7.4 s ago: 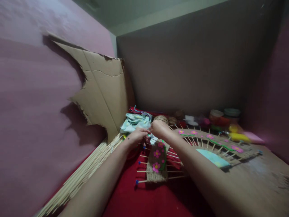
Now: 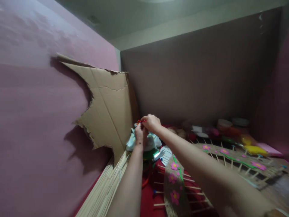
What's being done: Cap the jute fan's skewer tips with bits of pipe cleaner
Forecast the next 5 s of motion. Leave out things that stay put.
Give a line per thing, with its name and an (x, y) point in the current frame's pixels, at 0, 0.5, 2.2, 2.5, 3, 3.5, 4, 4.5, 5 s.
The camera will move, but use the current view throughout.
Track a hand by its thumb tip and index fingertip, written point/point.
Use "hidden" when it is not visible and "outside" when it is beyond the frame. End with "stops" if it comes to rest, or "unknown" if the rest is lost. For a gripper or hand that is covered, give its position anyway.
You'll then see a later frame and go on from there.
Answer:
jute fan with pink flowers: (217, 169) (217, 169) (217, 169) (217, 169) (217, 169) (217, 169) (217, 169) (217, 169) (227, 180)
red pipe cleaner: hidden hidden (140, 112) (166, 113) (180, 141) (191, 129) (171, 144) (129, 178) outside
right hand: (142, 122)/(141, 121) (141, 125)/(140, 127) (148, 96)/(143, 101) (243, 77)/(241, 76) (211, 113)/(210, 113) (217, 116)/(215, 116) (211, 119)/(212, 117) (185, 144)/(181, 147) (162, 199)/(160, 200)

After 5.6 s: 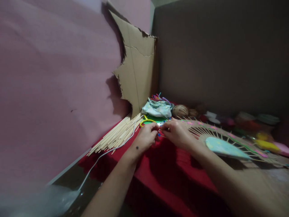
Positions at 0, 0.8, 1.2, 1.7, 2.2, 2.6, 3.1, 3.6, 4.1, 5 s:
red pipe cleaner: (121, 165) (144, 144) (143, 145) (142, 145) (135, 141) (129, 137) (123, 133) (132, 134) stops
left hand: (158, 134)/(162, 132) (164, 119)/(164, 117) (163, 121)/(163, 119) (162, 122)/(162, 120) (156, 123)/(160, 124) (156, 122)/(160, 124) (155, 122)/(160, 124) (163, 119)/(161, 121) (157, 124)/(159, 127) (161, 125)/(160, 125)
right hand: (164, 130)/(161, 132) (163, 116)/(161, 116) (163, 117)/(161, 118) (163, 118)/(161, 120) (164, 119)/(160, 121) (164, 119)/(160, 120) (163, 120)/(160, 123) (164, 119)/(162, 121) (164, 121)/(161, 122) (162, 121)/(161, 122)

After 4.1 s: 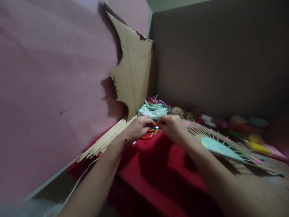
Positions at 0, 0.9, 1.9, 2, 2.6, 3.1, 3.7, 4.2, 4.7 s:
red pipe cleaner: (126, 139) (125, 137) (138, 122) (138, 120) (139, 121) (139, 122) (137, 124) (136, 123) (135, 127)
red and yellow scissors: (149, 130) (149, 130) (149, 129) (149, 129) (138, 145) (141, 151) (147, 148) (148, 145) (146, 147)
left hand: (153, 127)/(155, 130) (158, 128)/(156, 128) (146, 134)/(149, 137) (144, 133)/(147, 133) (137, 156)/(136, 157) (137, 171)/(145, 164) (143, 165)/(154, 160) (153, 149)/(151, 156) (152, 154)/(146, 160)
right hand: (160, 124)/(157, 125) (159, 124)/(158, 126) (164, 118)/(162, 119) (163, 118)/(162, 120) (164, 119)/(161, 120) (164, 119)/(161, 119) (163, 121)/(161, 121) stops

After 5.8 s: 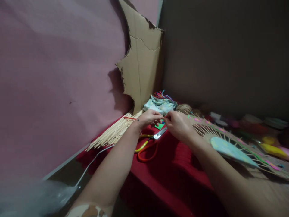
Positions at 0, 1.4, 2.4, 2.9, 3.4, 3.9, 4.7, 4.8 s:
jute fan with pink flowers: (219, 138) (218, 141) (214, 145) (220, 140) (223, 140) (223, 140) stops
red pipe cleaner: (141, 120) (141, 120) (139, 119) (143, 116) (147, 117) stops
left hand: (163, 119)/(163, 121) (159, 121)/(159, 121) (161, 116)/(162, 119) (167, 113)/(167, 114) (169, 118)/(169, 115) (169, 119)/(169, 116) (168, 120)/(168, 119) (167, 121)/(166, 121)
right hand: (165, 117)/(165, 121) (163, 121)/(165, 129) (165, 133)/(164, 136) (172, 118)/(169, 119) (173, 115)/(172, 112) (174, 115)/(170, 114) stops

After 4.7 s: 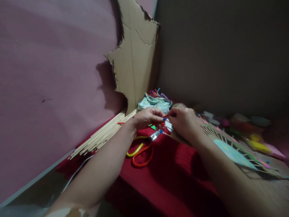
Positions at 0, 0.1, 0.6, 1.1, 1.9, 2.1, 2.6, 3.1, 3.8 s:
red pipe cleaner: (143, 121) (143, 121) (142, 122) (142, 123) (149, 120) (149, 120) (150, 118) (147, 115) (147, 116)
red and yellow scissors: (147, 144) (147, 144) (147, 144) (147, 144) (147, 144) (147, 144) (147, 144) (147, 144) (138, 143)
left hand: (165, 121)/(165, 120) (164, 122)/(164, 122) (166, 115)/(165, 117) (165, 121)/(166, 123) (167, 117)/(165, 119) (166, 119)/(164, 121) (165, 120)/(164, 122) (151, 140)/(150, 140) (141, 151)/(142, 149)

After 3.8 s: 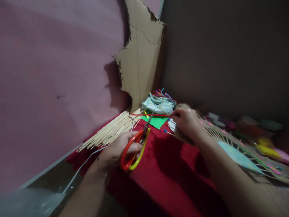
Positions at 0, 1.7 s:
jute fan with pink flowers: (224, 143) (218, 144)
red and yellow scissors: (141, 140) (153, 139)
left hand: (144, 148)/(145, 146) (159, 139)/(157, 141)
right hand: (174, 116)/(170, 116) (169, 121)/(166, 122)

